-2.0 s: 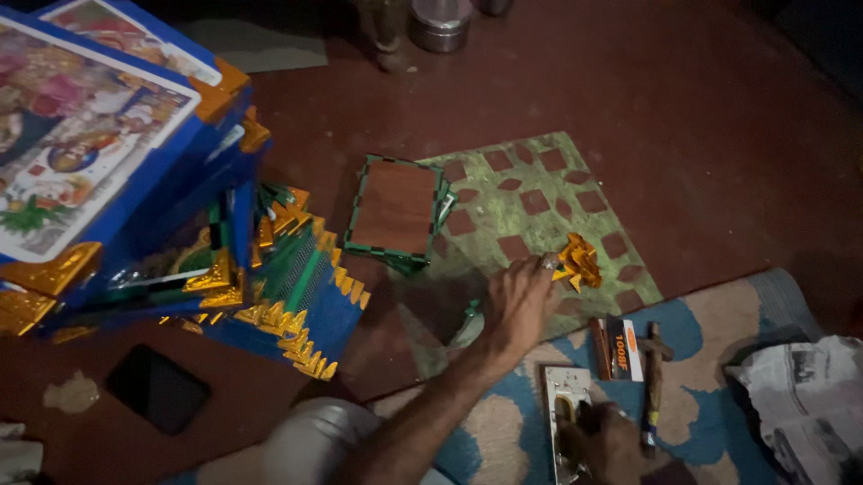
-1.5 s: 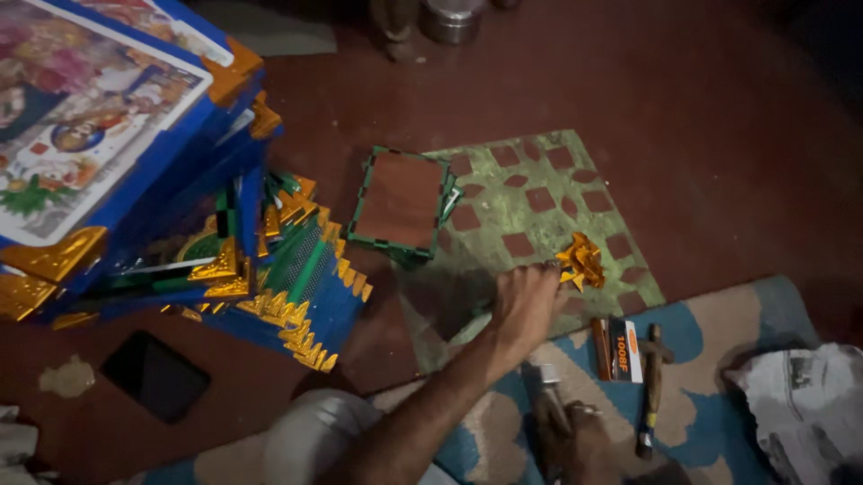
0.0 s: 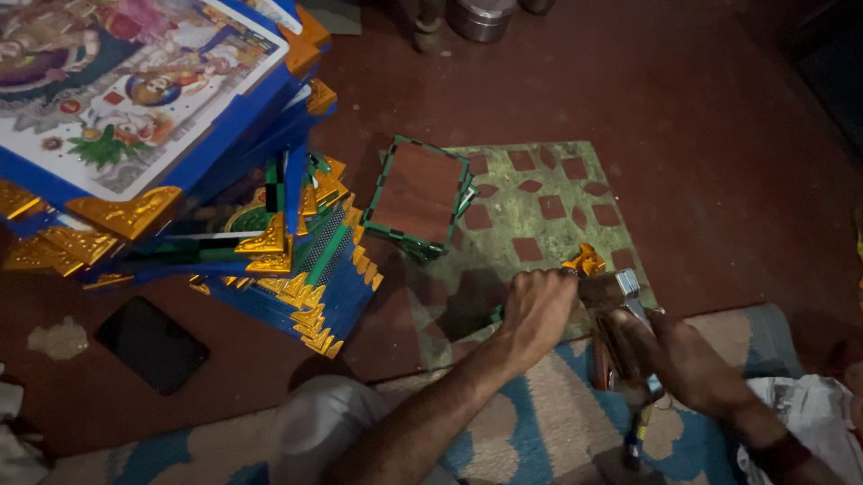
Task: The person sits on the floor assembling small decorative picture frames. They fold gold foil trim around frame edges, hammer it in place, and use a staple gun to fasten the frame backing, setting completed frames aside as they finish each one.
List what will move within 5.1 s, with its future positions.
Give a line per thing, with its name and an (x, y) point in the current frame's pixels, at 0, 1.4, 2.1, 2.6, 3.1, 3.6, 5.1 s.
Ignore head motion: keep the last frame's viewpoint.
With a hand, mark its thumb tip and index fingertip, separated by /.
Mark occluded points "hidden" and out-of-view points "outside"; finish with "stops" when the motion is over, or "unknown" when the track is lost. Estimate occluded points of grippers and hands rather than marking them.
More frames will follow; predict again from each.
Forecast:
white metal staple gun: (620, 330) (573, 437) (573, 437) (573, 437) (573, 437) (567, 433) (586, 365)
small wooden-handled hammer: (638, 418) (657, 401) (642, 306) (608, 299) (689, 396) (685, 407) (685, 407)
small green and black picture frame: (500, 314) (534, 305) (532, 302) (530, 305) (549, 280) (567, 272) (586, 291)
left hand: (554, 284)/(554, 301) (578, 303)/(565, 291) (579, 303)/(561, 295) (582, 304)/(567, 294) (557, 262)/(546, 243) (526, 282)/(525, 257) (542, 321)/(542, 296)
right hand: (619, 312)/(637, 349) (642, 406)/(665, 414) (649, 353)/(631, 343) (624, 339)/(618, 330) (672, 391)/(684, 387) (545, 443)/(566, 415) (583, 354)/(601, 365)

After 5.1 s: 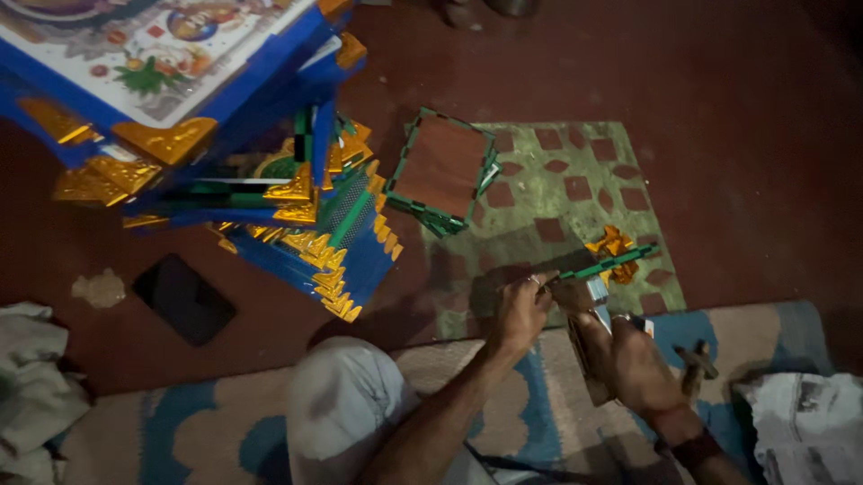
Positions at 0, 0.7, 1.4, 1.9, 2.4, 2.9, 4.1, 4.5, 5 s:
white metal staple gun: (592, 334) (558, 394) (555, 402) stops
small wooden-handled hammer: (692, 379) (692, 379) (713, 387) (612, 296) (587, 287) (596, 287) (698, 382) stops
small green and black picture frame: (600, 267) (593, 267) (591, 263) (590, 265) (594, 262) (595, 264) (536, 272) (536, 272) (539, 278)
gold foil corner piece: hidden hidden hidden hidden hidden hidden (619, 280) (599, 262) (586, 277)
left hand: (553, 294)/(556, 270) (557, 292)/(551, 266) (550, 286)/(548, 264) (558, 284)/(556, 265) (558, 284)/(557, 266) (562, 279)/(561, 261) (525, 277)/(541, 256) (531, 280)/(546, 258) (538, 287)/(556, 262)
right hand: (592, 329)/(610, 340) (553, 392)/(568, 388) (704, 372)/(684, 391) (604, 345)/(608, 316) (594, 330)/(596, 308) (593, 324)/(587, 331) (609, 285)/(611, 279) (602, 273)/(605, 261) (596, 292)/(597, 276)

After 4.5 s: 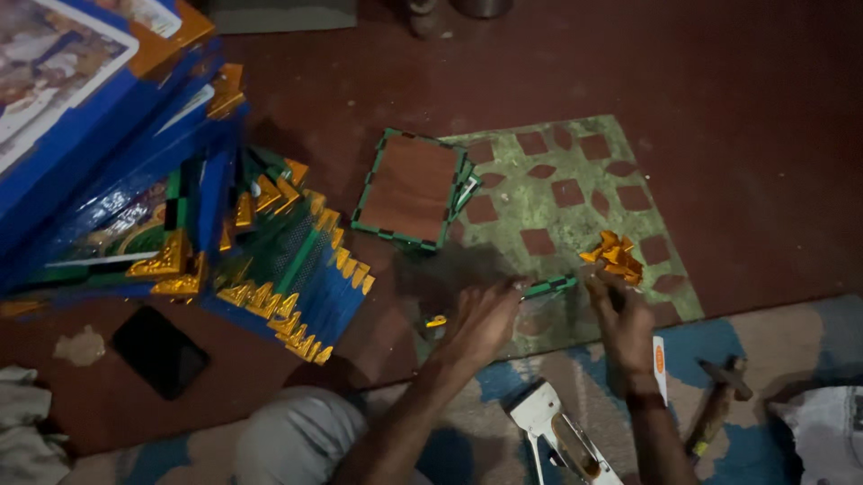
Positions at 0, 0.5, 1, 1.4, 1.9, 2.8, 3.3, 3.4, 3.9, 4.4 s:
white metal staple gun: (560, 436) (560, 436) (560, 436) (560, 436) (560, 436) (560, 436) (557, 431) (560, 430) (638, 379) (616, 355)
small green and black picture frame: (519, 295) (522, 303) (523, 304) (506, 306) (496, 312) (499, 313) (504, 311) stops
gold foil corner piece: (591, 278) (575, 297) (573, 296) (573, 293) (575, 295) (573, 300) (581, 296) stops
left hand: (514, 305)/(529, 280) (520, 313)/(536, 285) (525, 317)/(534, 291) (562, 313)/(544, 292) (543, 311)/(566, 290) (553, 321)/(567, 303) (567, 310)/(568, 292) (571, 315)/(558, 321) (576, 313)/(567, 308) (559, 308)/(561, 301)
right hand: (595, 290)/(598, 276) (587, 314)/(588, 295) (575, 305)/(584, 279) (576, 302)/(586, 294) (576, 307)/(583, 300) (584, 295)/(585, 301) (542, 438)/(558, 407) (530, 462)/(564, 411) (662, 397)/(655, 394) (628, 337)/(641, 377)

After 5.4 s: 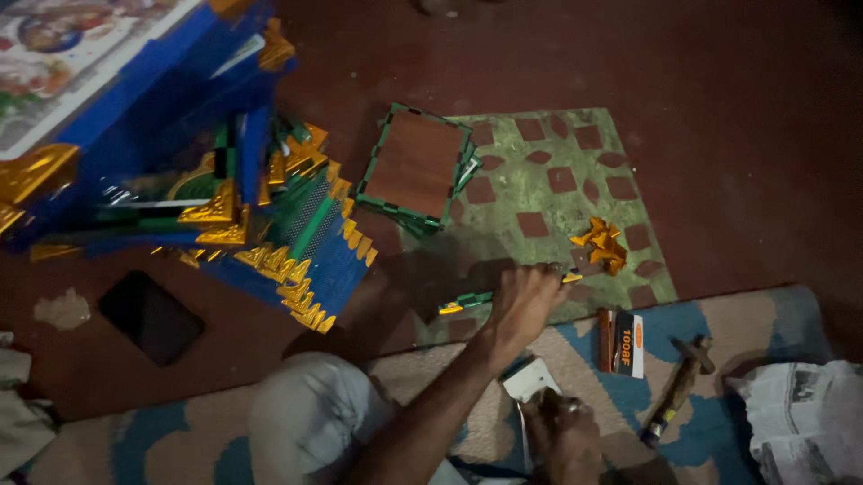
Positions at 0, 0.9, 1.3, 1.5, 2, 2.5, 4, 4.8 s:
white metal staple gun: (538, 404) (546, 413) (546, 413) (546, 413) (546, 413) (546, 413) (548, 408) (624, 329)
small wooden-handled hammer: (680, 387) (606, 297) (598, 287) (628, 296) (595, 289) (593, 294) (680, 382) (680, 382)
small green and black picture frame: (498, 296) (498, 298) (496, 300) (498, 301) (497, 299) (496, 300) (589, 241) (602, 251)
gold foil corner piece: (572, 278) (572, 280) (574, 281) (575, 281) hidden hidden (562, 260) hidden
left hand: (566, 293)/(550, 289) (565, 291)/(553, 285) (565, 294)/(556, 282) (562, 299)/(554, 290) (568, 292)/(555, 285) (565, 292)/(552, 286) (566, 266)/(559, 247) (572, 282)/(576, 255)
right hand: (537, 408)/(560, 392) (614, 341)/(605, 335) (605, 332)/(600, 329) (613, 344)/(614, 325) (606, 334)/(605, 327) (604, 335)/(601, 341) (553, 407)/(562, 391) (625, 309)/(647, 344)

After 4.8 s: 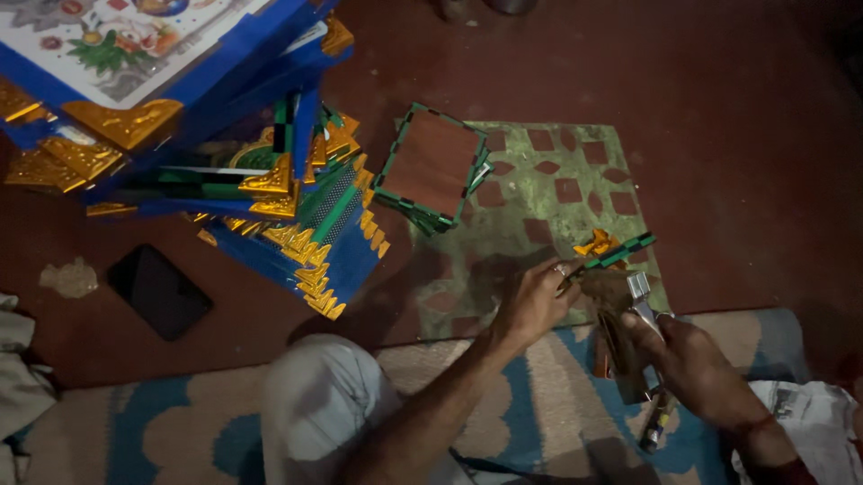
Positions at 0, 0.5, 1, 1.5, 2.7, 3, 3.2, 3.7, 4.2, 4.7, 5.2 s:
white metal staple gun: (628, 330) (626, 327) (539, 405) (544, 414) stops
small green and black picture frame: (607, 259) (606, 258) (603, 263) (541, 273) (535, 261) (536, 261) (545, 279) stops
gold foil corner piece: hidden hidden (577, 277) (506, 258) (501, 259) (501, 257) (505, 264) (504, 266) (504, 272) (497, 273) (491, 274)
gold foil corner piece: hidden hidden hidden hidden (557, 286) (557, 283) (590, 291) (596, 293) (590, 278) stops
left hand: (576, 286)/(582, 261) (572, 283)/(578, 260) (581, 283)/(579, 258) (508, 266)/(512, 244) (501, 265)/(508, 240) (499, 267)/(509, 241) (499, 273)/(514, 246) (505, 274)/(517, 254) (494, 282)/(519, 260) (556, 289)/(543, 266) (587, 291)/(566, 286)
right hand: (627, 314)/(644, 350) (625, 324)/(640, 340) (527, 417)/(555, 397) (574, 360)/(579, 359) (588, 282)/(598, 284) (568, 288)/(568, 284) (595, 293)/(592, 290) (614, 305)/(618, 288) (595, 286)/(601, 260) (585, 288)/(588, 267) (581, 292)/(587, 269)

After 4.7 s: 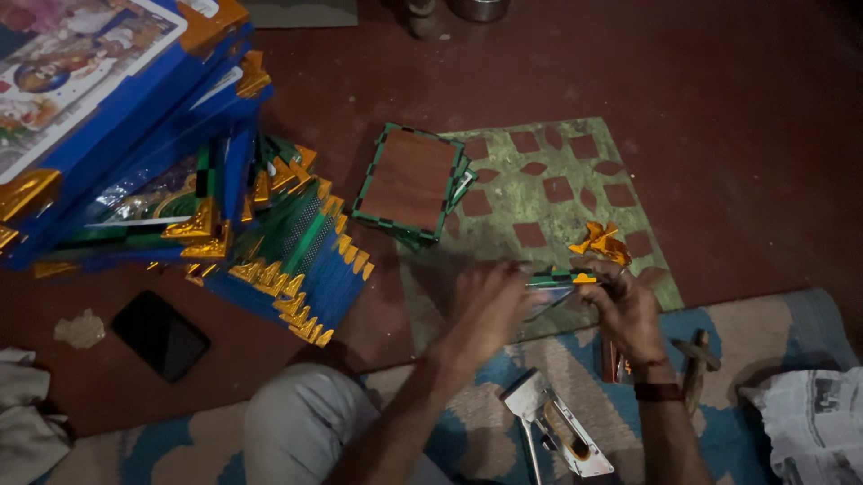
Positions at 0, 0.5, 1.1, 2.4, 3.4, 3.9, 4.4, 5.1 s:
white metal staple gun: (554, 424) (554, 424) (554, 424) (554, 424) (554, 424) (554, 424) (554, 424) (653, 372)
small wooden-handled hammer: (694, 377) (694, 377) (690, 386) (626, 292) (618, 305) (673, 326) (691, 391) hidden
gold foil corner piece: (483, 284) (479, 286) (481, 292) (485, 296) (482, 299) (484, 299) (486, 304) (493, 303)
left hand: (543, 294)/(528, 272) (579, 293)/(557, 289) (577, 293)/(562, 281) (583, 296)/(566, 276) (580, 293)/(563, 280) (577, 288)/(562, 269) (578, 292)/(563, 282) (582, 295)/(568, 289)
right hand: (581, 290)/(583, 267) (578, 294)/(582, 269) (626, 402)/(641, 403) (636, 344)/(647, 309) (637, 345)/(611, 334) (676, 359)/(670, 343) (598, 409)/(621, 383) (674, 387)/(673, 387)

